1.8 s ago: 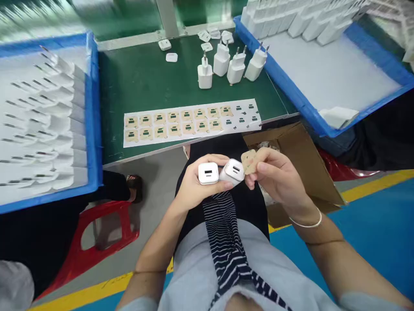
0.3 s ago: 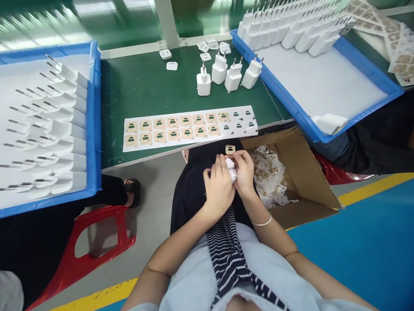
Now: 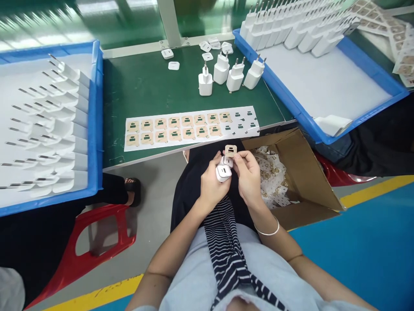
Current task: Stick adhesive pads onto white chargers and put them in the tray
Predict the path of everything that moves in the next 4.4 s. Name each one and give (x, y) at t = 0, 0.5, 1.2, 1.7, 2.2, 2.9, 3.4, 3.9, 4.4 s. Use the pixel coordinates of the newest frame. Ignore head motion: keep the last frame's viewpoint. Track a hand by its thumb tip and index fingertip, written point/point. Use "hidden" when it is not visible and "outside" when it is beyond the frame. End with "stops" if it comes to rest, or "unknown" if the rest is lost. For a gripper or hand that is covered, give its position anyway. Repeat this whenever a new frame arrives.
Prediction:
white USB charger: (226, 162) (226, 177) (226, 179) (226, 179) (226, 178) (226, 179) (228, 172) (209, 171) (231, 163)
white USB charger: (223, 173) (209, 185) (210, 189) (211, 189) (211, 188) (208, 185) (213, 181) (194, 179) (218, 167)
tan adhesive pad: (230, 151) (236, 174) (231, 180) (230, 179) (229, 178) (228, 179) (230, 171) (210, 170) (232, 162)
left hand: (229, 173)/(224, 156) (234, 188)/(228, 169) (234, 193)/(230, 172) (232, 191)/(230, 171) (233, 191)/(229, 171) (233, 192)/(228, 173) (237, 185)/(229, 166) (216, 181)/(208, 165) (231, 172)/(232, 155)
right hand: (236, 154)/(235, 160) (243, 175)/(245, 182) (239, 182)/(242, 190) (238, 181)/(240, 188) (237, 180)/(241, 188) (236, 174)/(242, 187) (220, 176)/(236, 175) (227, 126)/(225, 125) (233, 129)/(227, 126)

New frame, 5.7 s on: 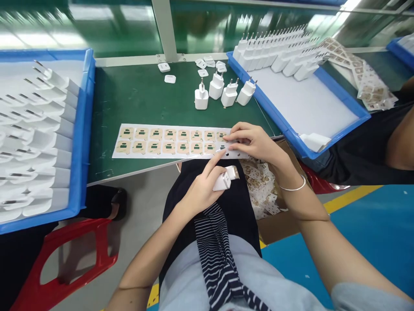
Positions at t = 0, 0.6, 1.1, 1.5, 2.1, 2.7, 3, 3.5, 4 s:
white USB charger: (231, 173) (221, 166) (224, 166) (233, 169) (231, 177) stops
white USB charger: (221, 181) (219, 177) (218, 176) (219, 178) (214, 190) (215, 194) stops
tan adhesive pad: (221, 136) (223, 139) (235, 118) (240, 147) (227, 196) (223, 198) (223, 197) (221, 198) (220, 197)
white backing sheet of pads: (182, 143) (181, 141) (183, 142) (191, 145) stops
left hand: (225, 184)/(230, 174) (213, 174)/(223, 167) (216, 176)/(224, 169) (229, 180)/(227, 169) (228, 196)/(221, 180) (228, 197)/(221, 184) stops
right hand: (227, 148)/(222, 144) (230, 146)/(229, 148) (242, 121)/(244, 118) (247, 151)/(249, 141) (233, 192)/(238, 197) (229, 192)/(233, 197) stops

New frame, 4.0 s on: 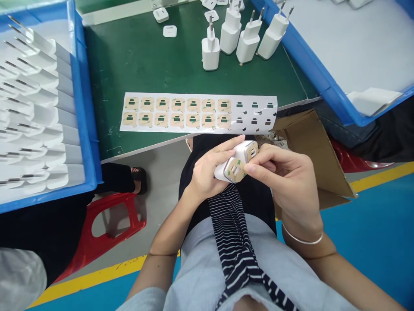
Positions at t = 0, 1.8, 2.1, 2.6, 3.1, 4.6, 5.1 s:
white USB charger: (246, 152) (242, 156) (243, 159) (260, 153) (257, 154) (252, 163) (259, 155)
white USB charger: (229, 170) (220, 170) (219, 169) (220, 167) (220, 172) (226, 186) (205, 160)
tan adhesive pad: (252, 151) (246, 156) (247, 160) (269, 142) (266, 146) (253, 160) (266, 146)
tan adhesive pad: (235, 170) (221, 170) (220, 169) (220, 167) (220, 173) (218, 180) (211, 156)
left hand: (242, 173)/(235, 157) (244, 173)/(228, 160) (249, 184)/(231, 158) (242, 193)/(233, 159) (230, 182)/(237, 166) (219, 156)/(244, 186) (213, 154)/(218, 152)

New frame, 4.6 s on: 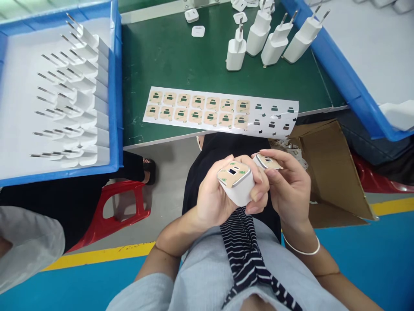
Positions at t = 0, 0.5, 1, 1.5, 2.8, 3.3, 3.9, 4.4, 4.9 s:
white USB charger: (265, 164) (277, 157) (310, 100) hidden (271, 61) stops
white USB charger: (237, 183) (219, 156) (232, 89) (251, 53) (252, 59) stops
tan adhesive pad: (268, 162) (284, 148) hidden hidden hidden hidden hidden hidden hidden
tan adhesive pad: (233, 174) (226, 152) hidden hidden hidden hidden hidden hidden hidden
left hand: (236, 152)/(259, 183) (229, 150)/(233, 149) (248, 96)/(251, 65) (253, 66)/(271, 10) (242, 165)/(252, 155) (242, 164)/(251, 155) (243, 164)/(251, 154) (242, 165)/(251, 155) (289, 145)/(287, 48)
right hand: (262, 168)/(263, 153) (280, 153)/(282, 133) (301, 109)/(311, 88) (308, 23)/outside outside (338, 0)/outside (338, 5)/outside outside outside/(311, 65)

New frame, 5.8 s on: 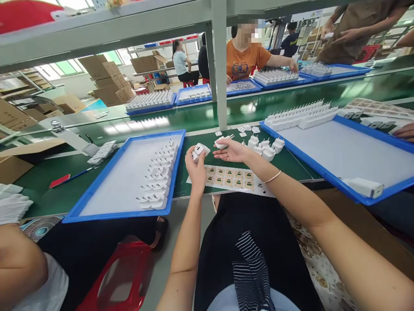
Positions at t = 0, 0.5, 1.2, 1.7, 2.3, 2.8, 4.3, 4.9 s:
white USB charger: (196, 155) (204, 166) (211, 156) (217, 172) (218, 203) (242, 207) (236, 203) (235, 202)
white USB charger: (202, 150) (214, 161) (225, 151) (227, 166) (231, 197) (248, 199) (248, 196) (249, 200)
white USB charger: (221, 143) (217, 153) (225, 155) stops
tan adhesive pad: (247, 181) (247, 181) (247, 181) (247, 181) (247, 181) (247, 181) (260, 193) (265, 199)
left hand: (203, 151)/(198, 147) (216, 165)/(212, 157) (222, 157)/(208, 144) (230, 174)/(223, 167) (237, 206)/(230, 192) (240, 203)/(250, 194) (254, 205)/(247, 191) (255, 210)/(244, 193)
right hand: (213, 142)/(216, 150) (220, 163)/(215, 148) (221, 156)/(229, 150) (234, 169)/(227, 151) (252, 187)/(246, 176) (256, 187)/(254, 187) (263, 193)/(264, 184) (266, 193)/(269, 196)

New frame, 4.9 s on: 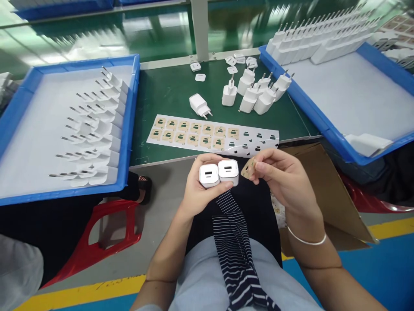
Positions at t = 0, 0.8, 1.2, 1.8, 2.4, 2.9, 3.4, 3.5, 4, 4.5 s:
white USB charger: (209, 175) (211, 192) (213, 194) (212, 193) (214, 193) (216, 192) (214, 190) stops
white USB charger: (228, 171) (229, 211) (231, 213) (231, 212) (232, 212) (234, 212) (233, 209) stops
tan adhesive pad: (249, 169) (237, 218) (241, 219) (241, 217) (240, 215) (242, 215) (240, 211) (239, 210) (239, 209) (252, 205)
left hand: (235, 185)/(223, 162) (229, 224)/(233, 193) (230, 231)/(234, 199) (222, 234)/(233, 197) (224, 230)/(235, 197) (228, 231)/(235, 198) (224, 226)/(233, 195) (223, 224)/(233, 194) (223, 223)/(233, 192) (218, 223)/(230, 194)
right hand: (253, 163)/(255, 167) (235, 203)/(245, 203) (235, 208)/(247, 203) (236, 207)/(244, 201) (234, 208)/(245, 202) (238, 213)/(247, 203) (235, 211)/(245, 199) (235, 212)/(245, 199) (236, 210)/(247, 201) (255, 202)/(269, 199)

